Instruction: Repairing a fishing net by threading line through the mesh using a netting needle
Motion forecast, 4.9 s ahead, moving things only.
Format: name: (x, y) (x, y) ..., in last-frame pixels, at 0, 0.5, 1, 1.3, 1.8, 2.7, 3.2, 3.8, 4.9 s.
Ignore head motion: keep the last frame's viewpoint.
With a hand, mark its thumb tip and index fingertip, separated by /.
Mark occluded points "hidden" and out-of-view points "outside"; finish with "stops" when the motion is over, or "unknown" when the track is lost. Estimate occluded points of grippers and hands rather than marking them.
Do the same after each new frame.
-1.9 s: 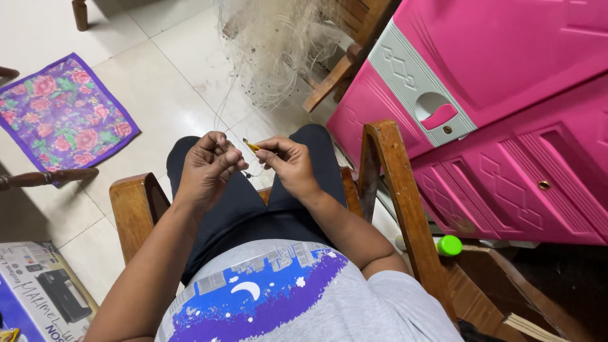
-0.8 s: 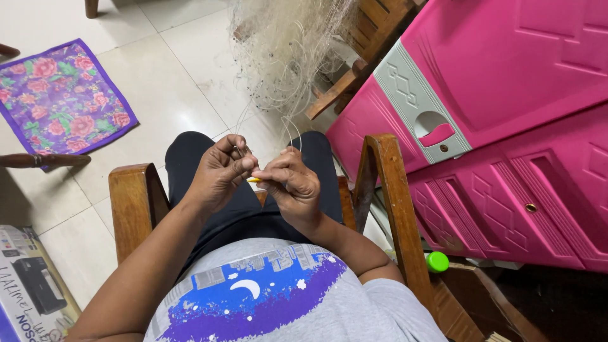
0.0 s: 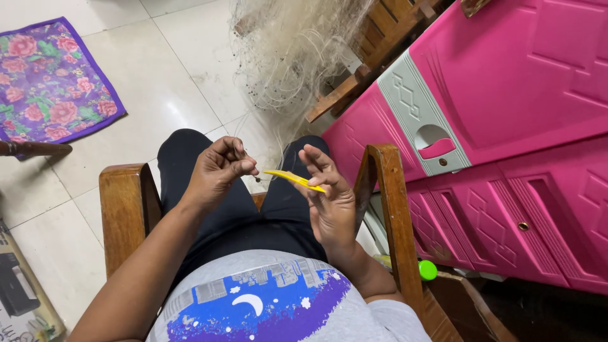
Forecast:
yellow netting needle: (295, 180) (327, 182) (331, 183) (313, 176) (305, 190) (312, 192) (310, 193) (308, 195) (303, 197)
left hand: (251, 163)/(242, 150) (240, 158)/(230, 145) (233, 156)/(224, 143) (232, 155)/(224, 142) (230, 154)/(220, 140) (210, 135)/(218, 140) (229, 142)/(226, 134) (226, 144)/(229, 146) (207, 144)/(221, 152)
right hand: (308, 189)/(309, 185) (349, 182)/(350, 178) (339, 174)/(337, 169) (317, 177)/(309, 172) (284, 195)/(285, 169) (294, 193)/(289, 184) (291, 196)/(285, 186) (291, 198)/(285, 192) (285, 198)/(280, 193)

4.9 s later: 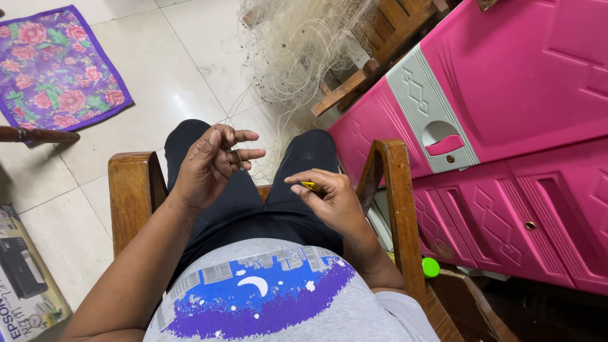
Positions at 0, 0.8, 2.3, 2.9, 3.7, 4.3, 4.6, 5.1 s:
yellow netting needle: (311, 186) (303, 181) (261, 204) (263, 198) (251, 160) (255, 160) (256, 162) (254, 167)
translucent fishing net: (298, 52) (298, 43) (299, 37) (301, 25) (301, 40) stops
left hand: (216, 131)/(229, 140) (224, 136)/(230, 142) (242, 155)/(224, 143) (238, 150)/(217, 141) (260, 173)/(240, 152) (264, 173)/(241, 153) (264, 174)/(241, 154) (232, 145)/(244, 151)
right hand: (292, 187)/(287, 182) (288, 184)/(282, 179) (244, 219)/(232, 191) (247, 209)/(234, 188) (255, 158)/(252, 154) (259, 155)/(258, 156) (259, 157)/(258, 158) (260, 166)/(257, 165)

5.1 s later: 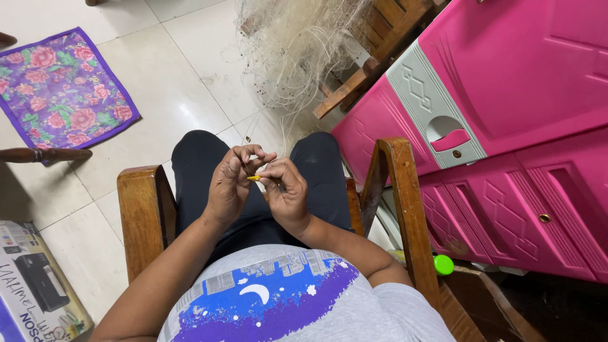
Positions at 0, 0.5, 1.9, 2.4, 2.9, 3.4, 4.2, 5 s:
yellow netting needle: (257, 178) (243, 202) (278, 189) (282, 194) (263, 204) (267, 210) (277, 225) (295, 200)
translucent fishing net: (296, 53) (297, 50) (290, 61) (293, 60) (293, 64) (293, 65) (294, 45) (296, 46)
left hand: (234, 157)/(247, 162) (255, 163)/(253, 167) (219, 156)/(234, 155) (217, 155)/(233, 155) (223, 157)/(237, 160) (230, 158)/(237, 154) (248, 171)/(254, 165) (264, 190)/(253, 176)
right hand: (263, 176)/(259, 175) (245, 203)/(240, 198) (262, 187)/(255, 173) (267, 189)/(258, 183) (254, 199)/(243, 195) (257, 207)/(249, 206) (270, 221)/(262, 224) (275, 204)/(268, 205)

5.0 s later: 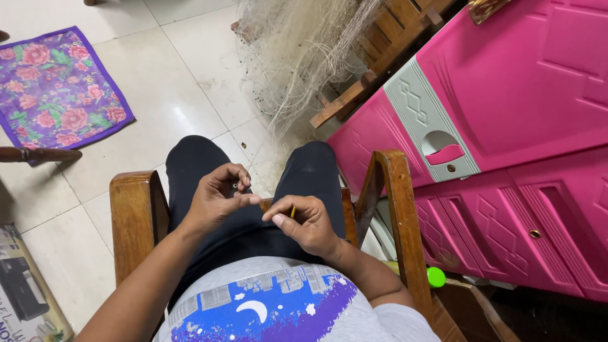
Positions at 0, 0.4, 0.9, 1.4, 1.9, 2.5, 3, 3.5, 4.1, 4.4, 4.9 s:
yellow netting needle: (293, 213) (273, 196) (265, 186) (261, 185) (255, 192) (286, 189) (271, 239) (280, 229) (273, 198) (284, 220) (315, 192)
translucent fishing net: (298, 59) (297, 65) (294, 72) (296, 73) (295, 73) (294, 73) (297, 76) (304, 79) (297, 86) (297, 88) (312, 88)
left hand: (260, 201)/(250, 186) (237, 172)/(238, 176) (236, 172)/(237, 177) (242, 176)/(243, 180) (250, 183)/(252, 185) (239, 170)/(239, 173) (238, 171)/(239, 177) (262, 198)/(248, 190) (240, 186)/(236, 181) (238, 174)/(249, 178) (283, 174)/(287, 169)
right hand: (272, 217)/(265, 217) (285, 191)/(259, 183) (274, 186)/(279, 182) (269, 183)/(273, 182) (257, 195)/(259, 184) (284, 195)/(282, 185) (258, 234)/(253, 232) (291, 218)/(252, 225) (267, 199)/(261, 195) (263, 216)/(255, 211) (305, 184)/(299, 168)

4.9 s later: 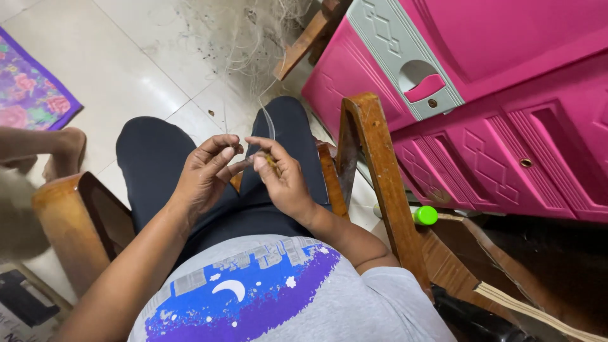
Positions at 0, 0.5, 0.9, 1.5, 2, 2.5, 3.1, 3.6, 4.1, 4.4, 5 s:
yellow netting needle: (271, 163) (284, 167) (291, 152) (288, 138) (287, 129) (286, 117) (283, 134) (283, 118) (289, 131) (288, 123) (269, 107)
translucent fishing net: (242, 33) (242, 21) (237, 7) outside outside outside outside outside outside outside outside
left hand: (233, 148)/(238, 141) (268, 126)/(266, 113) (282, 110)/(283, 107) (284, 100)/(285, 101) (282, 100)/(284, 101) (277, 99)/(276, 100) (273, 96)/(273, 100) (275, 97)/(276, 103) (282, 110)/(281, 117) (277, 105)/(277, 95) (265, 102)/(260, 104)
right hand: (257, 157)/(247, 140) (284, 144)/(293, 115) (293, 138)/(285, 137) (285, 124)/(284, 112) (285, 123)/(284, 108) (285, 119)/(285, 105) (281, 122)/(281, 106) (283, 122)/(285, 115) (288, 109)/(304, 122) (285, 102)/(300, 118) (271, 115)/(263, 118)

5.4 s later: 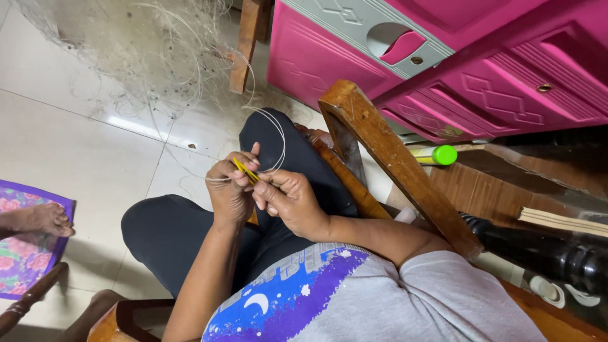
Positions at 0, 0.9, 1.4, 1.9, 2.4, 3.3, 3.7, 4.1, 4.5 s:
yellow netting needle: (248, 173) (237, 168) (233, 177) (234, 164) (231, 163) (246, 155) (235, 163) (243, 179) (239, 157)
left hand: (246, 180)/(242, 178) (233, 168)/(224, 168) (222, 173)/(220, 176) (234, 175)/(231, 176) (221, 162)/(220, 166) (232, 159)/(225, 153) (223, 153)/(222, 156) (219, 156)/(219, 161) (240, 163)/(233, 148)
right hand: (254, 181)/(245, 185) (247, 182)/(238, 182) (239, 191)/(237, 199) (240, 180)/(239, 187) (244, 184)/(239, 194) (257, 168)/(246, 169) (248, 186)/(234, 161) (244, 192)/(231, 169) (248, 170)/(237, 157)

